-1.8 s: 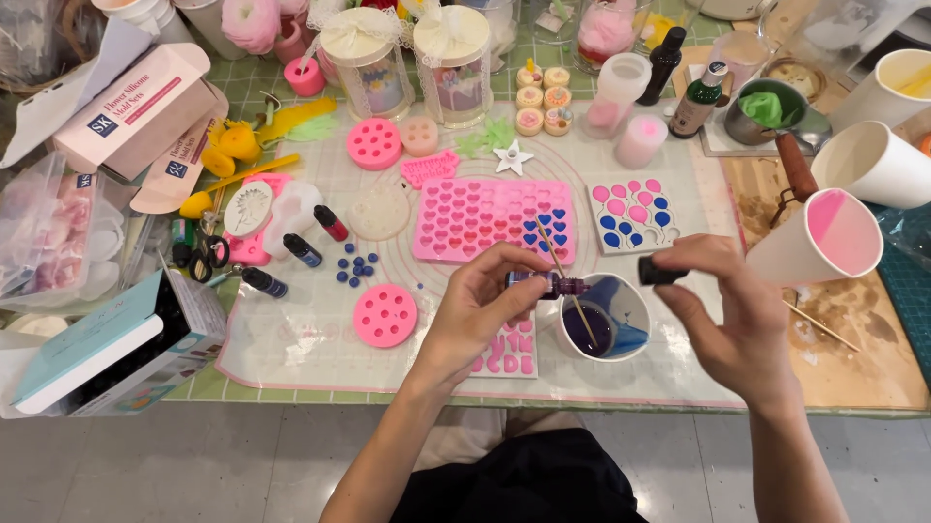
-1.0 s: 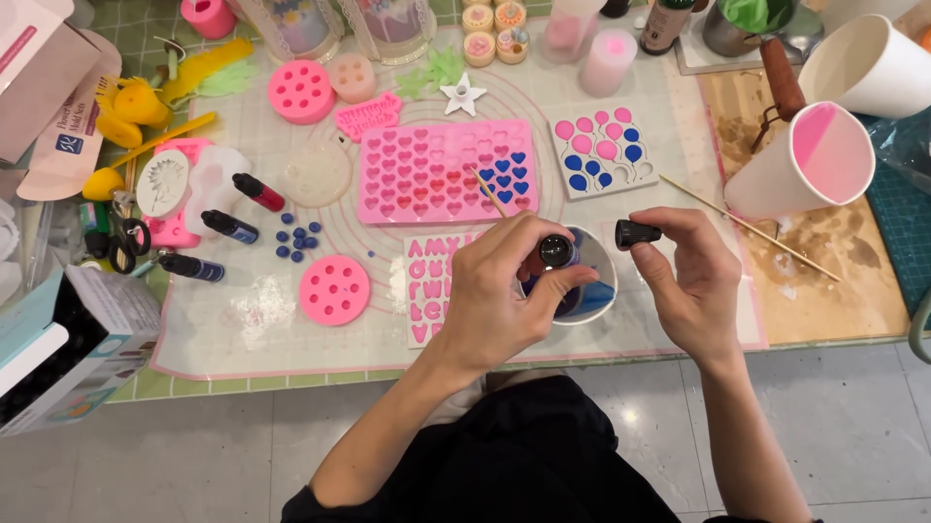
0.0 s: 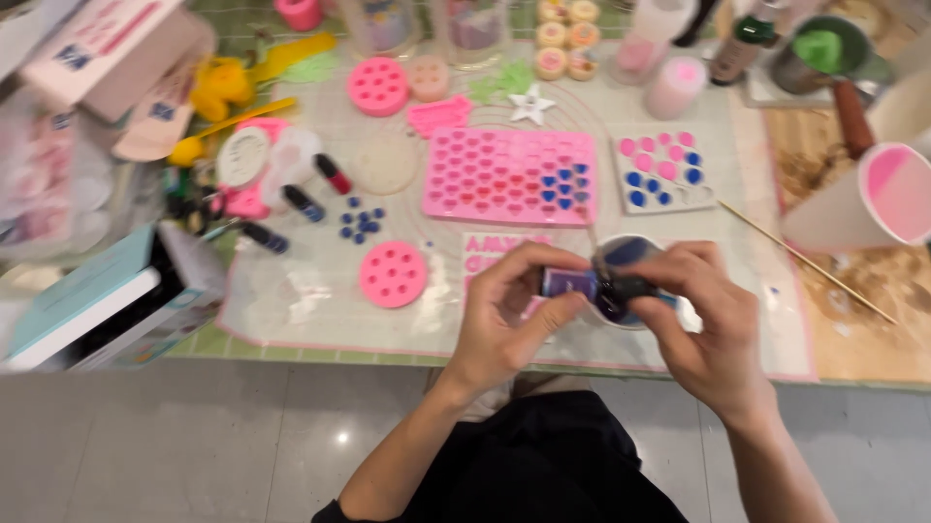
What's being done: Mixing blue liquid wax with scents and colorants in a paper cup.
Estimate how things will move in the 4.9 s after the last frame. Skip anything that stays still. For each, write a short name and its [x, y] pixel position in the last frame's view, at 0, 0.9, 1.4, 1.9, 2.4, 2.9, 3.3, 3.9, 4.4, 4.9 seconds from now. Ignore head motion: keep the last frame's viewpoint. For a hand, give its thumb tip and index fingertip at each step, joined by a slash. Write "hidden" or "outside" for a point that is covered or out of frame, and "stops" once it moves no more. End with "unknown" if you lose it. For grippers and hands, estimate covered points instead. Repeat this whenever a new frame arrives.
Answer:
purple dye bottle: [567, 283] [401, 308] [273, 253] [265, 242] [263, 254] stops
black bottle cap: [626, 286] [411, 302] [254, 244] [241, 231] [240, 243] stops
dark blue dye bottle: [271, 240] [271, 240] [271, 240] [262, 220] [340, 257] [372, 295] [371, 296] [408, 313] [531, 368] [568, 348]
black bottle cap: [249, 228] [249, 228] [249, 228] [260, 192] [351, 233] [394, 269] [393, 267] [436, 287] [546, 362] [618, 348]
left hand: [577, 303]/[577, 266] [394, 321]/[386, 290] [270, 253]/[208, 230] [265, 255]/[208, 227] [351, 260]/[319, 242] [387, 297]/[370, 278] [386, 295]/[362, 282] [416, 321]/[427, 296] [513, 334]/[544, 378] [550, 324]/[569, 359]
right hand: [636, 298]/[637, 278] [410, 321]/[390, 287] [301, 179]/[257, 151] [274, 204]/[266, 187] [368, 225]/[368, 226] [395, 276]/[401, 264] [398, 273]/[402, 265] [431, 311]/[421, 276] [583, 373]/[564, 358] [641, 361]/[623, 325]

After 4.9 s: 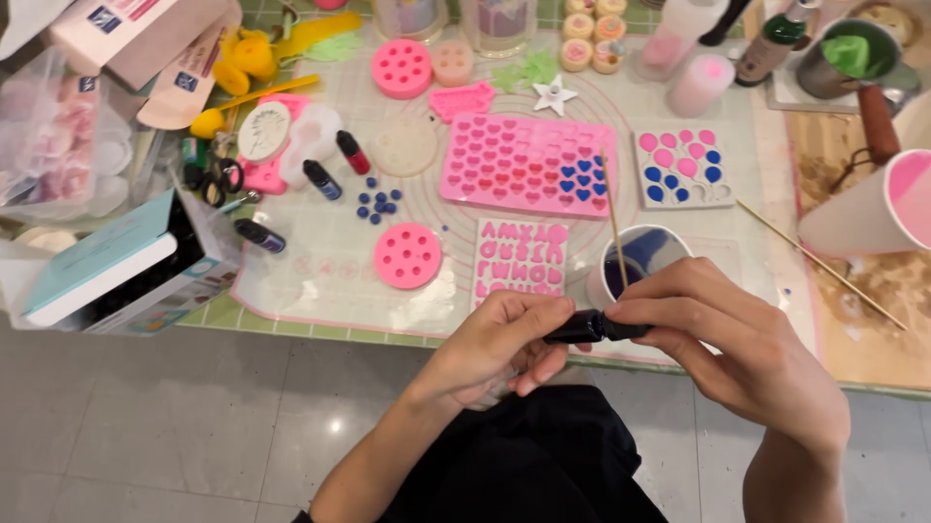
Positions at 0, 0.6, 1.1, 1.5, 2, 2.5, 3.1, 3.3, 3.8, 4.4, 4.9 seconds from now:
dark blue dye bottle: [573, 328] [658, 222] [681, 210] [687, 209] [669, 200] [633, 219] [644, 233] [648, 235] [642, 226] [540, 305] [389, 330]
black bottle cap: [624, 325] [767, 251] [758, 254] [756, 253] [737, 236] [688, 234] [748, 241] [737, 243] [718, 248] [600, 313] [425, 325]
left hand: [556, 303]/[573, 339] [660, 255]/[656, 213] [681, 236]/[669, 207] [682, 234]/[671, 210] [655, 232]/[647, 200] [630, 246]/[622, 213] [661, 251]/[642, 227] [665, 254]/[645, 228] [650, 248]/[638, 224] [539, 321]/[538, 293] [410, 337]/[413, 319]
right hand: [646, 341]/[631, 304] [759, 274]/[761, 239] [744, 276]/[744, 247] [742, 275]/[737, 247] [717, 270]/[731, 230] [675, 269]/[685, 225] [736, 267]/[747, 228] [727, 269]/[739, 231] [704, 274]/[716, 235] [604, 319]/[608, 296] [452, 330]/[460, 319]

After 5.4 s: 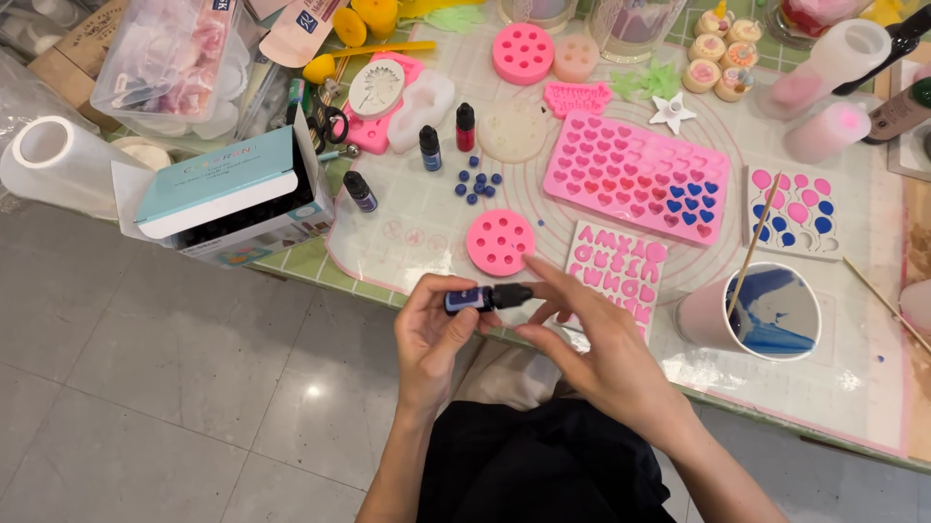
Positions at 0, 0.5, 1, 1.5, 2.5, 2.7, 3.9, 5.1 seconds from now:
dark blue dye bottle: [467, 301] [500, 315] [449, 225] [409, 167] [452, 174] stops
black bottle cap: [511, 295] [533, 302] [451, 212] [397, 157] [445, 155] stops
paper cup of blue wax: [761, 311] [761, 311] [761, 311] [761, 311] [739, 334] [736, 346] [770, 361] [753, 364]
wooden stirring stick: [751, 250] [751, 250] [751, 250] [751, 250] [740, 325] [736, 307] [746, 343] [768, 375]
left hand: [476, 310]/[472, 289] [514, 325]/[499, 298] [461, 235]/[446, 206] [418, 179]/[373, 123] [723, 321]/[709, 316] [729, 304]/[714, 304] [755, 376]/[750, 359] [768, 385]/[764, 371]
right hand: [533, 327]/[528, 265] [534, 312]/[545, 283] [559, 362]/[575, 317] [721, 366]/[879, 292] [691, 364]/[730, 301] [702, 382]/[721, 323] [709, 387]/[761, 308] [698, 387]/[761, 319]

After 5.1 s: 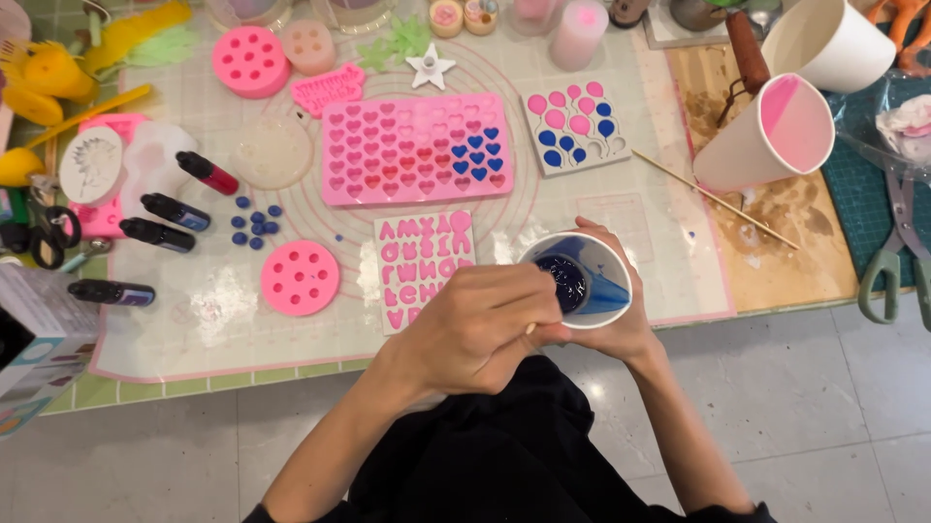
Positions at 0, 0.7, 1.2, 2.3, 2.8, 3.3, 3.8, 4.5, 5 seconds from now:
paper cup of blue wax: [576, 282] [572, 284] [548, 272] [574, 270] [566, 272] [561, 270] stops
wooden stirring stick: [541, 317] [538, 300] [508, 265] [545, 297] [526, 282] [522, 291] [530, 282] [524, 276] [514, 268]
left hand: [555, 320]/[543, 310] [555, 313]/[544, 303] [514, 273]/[498, 269] [555, 322]/[535, 316] [547, 309]/[534, 303] [547, 299]/[531, 293] [553, 287]/[537, 277] [548, 281]/[534, 274] [536, 278]/[524, 276]
right hand: [543, 323]/[569, 237] [534, 324]/[546, 253] [528, 315]/[531, 244] [524, 296]/[585, 224] [518, 291]/[573, 225] [519, 288]/[559, 226] [520, 287]/[551, 230] stops

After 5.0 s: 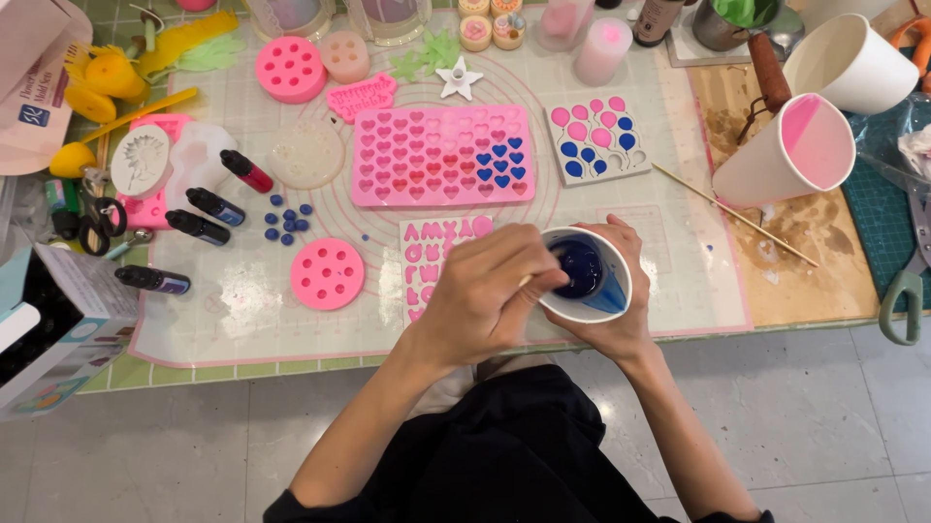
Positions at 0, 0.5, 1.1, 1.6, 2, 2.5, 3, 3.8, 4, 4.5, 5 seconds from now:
paper cup of blue wax: [580, 275] [577, 278] [594, 281] [642, 278] [610, 259] [754, 267] outside outside [930, 262] [746, 284] [572, 284]
wooden stirring stick: [538, 272] [526, 265] [533, 252] [600, 250] [601, 241] [717, 235] outside outside outside [775, 268] [518, 304]
left hand: [561, 281]/[550, 278] [541, 265]/[529, 271] [505, 222]/[513, 252] [601, 226]/[587, 254] [614, 223]/[599, 239] [729, 201]/[716, 226] outside outside outside [775, 315]/[765, 294] [545, 332]/[525, 326]
right hand: [541, 297]/[573, 237] [539, 298]/[572, 239] [555, 302]/[592, 245] [599, 297]/[654, 242] [569, 289]/[622, 223] [687, 288]/[760, 230] [877, 253]/outside [874, 258]/outside [857, 266]/outside [690, 282]/[779, 238] [522, 309]/[567, 245]

